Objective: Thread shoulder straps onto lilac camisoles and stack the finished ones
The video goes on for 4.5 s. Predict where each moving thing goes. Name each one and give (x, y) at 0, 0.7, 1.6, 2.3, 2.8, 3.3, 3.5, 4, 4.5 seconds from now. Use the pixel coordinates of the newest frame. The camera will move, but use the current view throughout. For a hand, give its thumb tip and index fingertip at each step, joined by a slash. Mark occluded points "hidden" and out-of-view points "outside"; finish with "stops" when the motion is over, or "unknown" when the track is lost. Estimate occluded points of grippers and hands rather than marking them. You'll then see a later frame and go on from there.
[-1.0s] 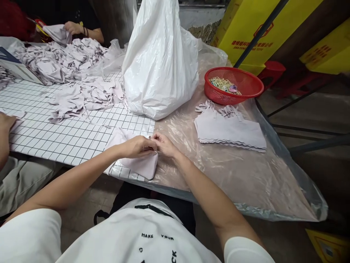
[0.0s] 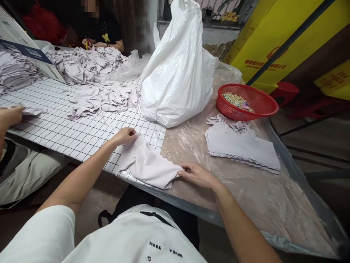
lilac camisole with shoulder straps: (148, 164) (179, 162) (178, 163) (165, 180) (165, 179) (166, 178) (165, 179) (163, 178) (165, 181)
left hand: (138, 138)/(133, 137) (76, 99)/(88, 92) (139, 155)/(139, 155) (143, 167)/(146, 163) (143, 166)/(147, 159) (157, 144)/(153, 142) (156, 147)/(153, 142) (154, 145)/(152, 144) (152, 143)/(152, 144)
right hand: (178, 171)/(181, 176) (336, 180)/(349, 182) (224, 183)/(217, 183) (188, 182)/(184, 168) (193, 180)/(190, 166) (163, 136)/(156, 133) (155, 132)/(154, 131) (162, 175)/(167, 180) (143, 150)/(150, 154)

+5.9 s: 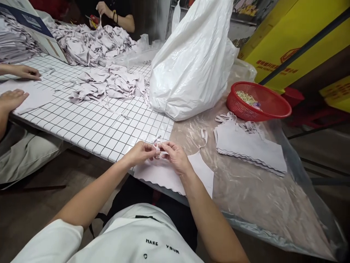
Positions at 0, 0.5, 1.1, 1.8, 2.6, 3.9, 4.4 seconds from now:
lilac camisole with shoulder straps: (171, 174) (171, 170) (172, 167) (173, 171) (171, 173) (174, 171) (175, 170)
left hand: (163, 153)/(157, 159) (172, 136)/(166, 141) (165, 140)/(162, 140) (163, 158)/(161, 158) (162, 157)/(162, 159) (160, 126)/(161, 128) (167, 128)/(159, 124)
right hand: (161, 143)/(160, 147) (166, 136)/(174, 136) (165, 136)/(167, 138) (166, 150)/(168, 153) (166, 154)/(166, 154) (171, 161)/(168, 159) (170, 162)/(165, 157)

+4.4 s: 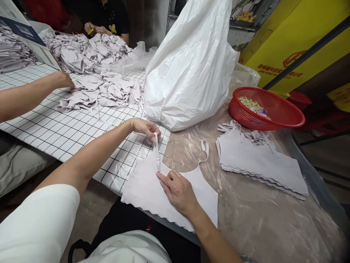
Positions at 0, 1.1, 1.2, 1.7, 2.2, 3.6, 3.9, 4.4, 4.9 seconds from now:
left hand: (157, 142)/(149, 136) (157, 140)/(156, 137) (158, 139)/(157, 137) (160, 143)/(159, 138) (160, 142)/(161, 139) (157, 141)/(158, 136) (159, 174)/(154, 169) (159, 171)/(155, 173) (160, 171)/(158, 173)
right hand: (163, 181)/(157, 174) (163, 180)/(160, 178) (163, 180)/(160, 178) (163, 180)/(160, 178) (163, 180)/(160, 178) (166, 179)/(162, 178) (169, 170)/(167, 173) (158, 165)/(163, 172) (163, 165)/(160, 163)

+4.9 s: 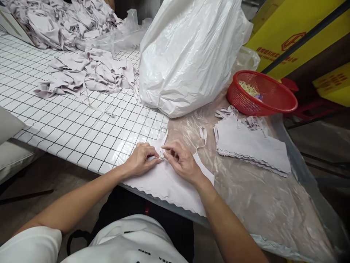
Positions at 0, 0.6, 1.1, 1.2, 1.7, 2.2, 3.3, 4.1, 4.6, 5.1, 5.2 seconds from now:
left hand: (161, 159)/(159, 161) (160, 158)/(154, 163) (161, 156)/(159, 158) (161, 148)/(159, 147) (158, 138)/(159, 140) (160, 147)/(158, 144) (161, 159)/(155, 164) (161, 138)/(165, 139) (166, 119)/(158, 119) (149, 150)/(153, 138) (146, 154)/(150, 143)
right hand: (164, 153)/(161, 151) (158, 155)/(156, 159) (205, 133)/(205, 129) (191, 133)/(189, 130) (189, 179)/(195, 188) (182, 149)/(179, 150) (160, 159)/(163, 159) (177, 174)/(173, 176) (177, 174)/(172, 176) (217, 153)/(215, 156) (208, 148)/(211, 153)

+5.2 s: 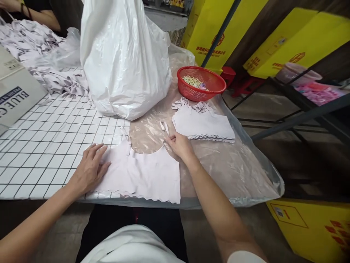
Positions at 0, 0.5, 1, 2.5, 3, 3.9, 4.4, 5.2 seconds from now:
lilac camisole with shoulder straps: (138, 174) (143, 177) (143, 173) (140, 177) (140, 176) (140, 177) (137, 174) (228, 101)
left hand: (110, 160)/(113, 148) (167, 146)/(169, 150) (161, 153)/(161, 149) (156, 164)/(155, 167) (157, 164)/(156, 167) (157, 164)/(157, 167) (102, 180)/(93, 183) (198, 78)/(199, 72)
right hand: (169, 138)/(172, 141) (173, 143)/(172, 142) (192, 179)/(193, 182) (162, 158)/(166, 164) (161, 162)/(166, 167) (157, 162)/(162, 166) (176, 190)/(183, 194) (270, 84)/(281, 80)

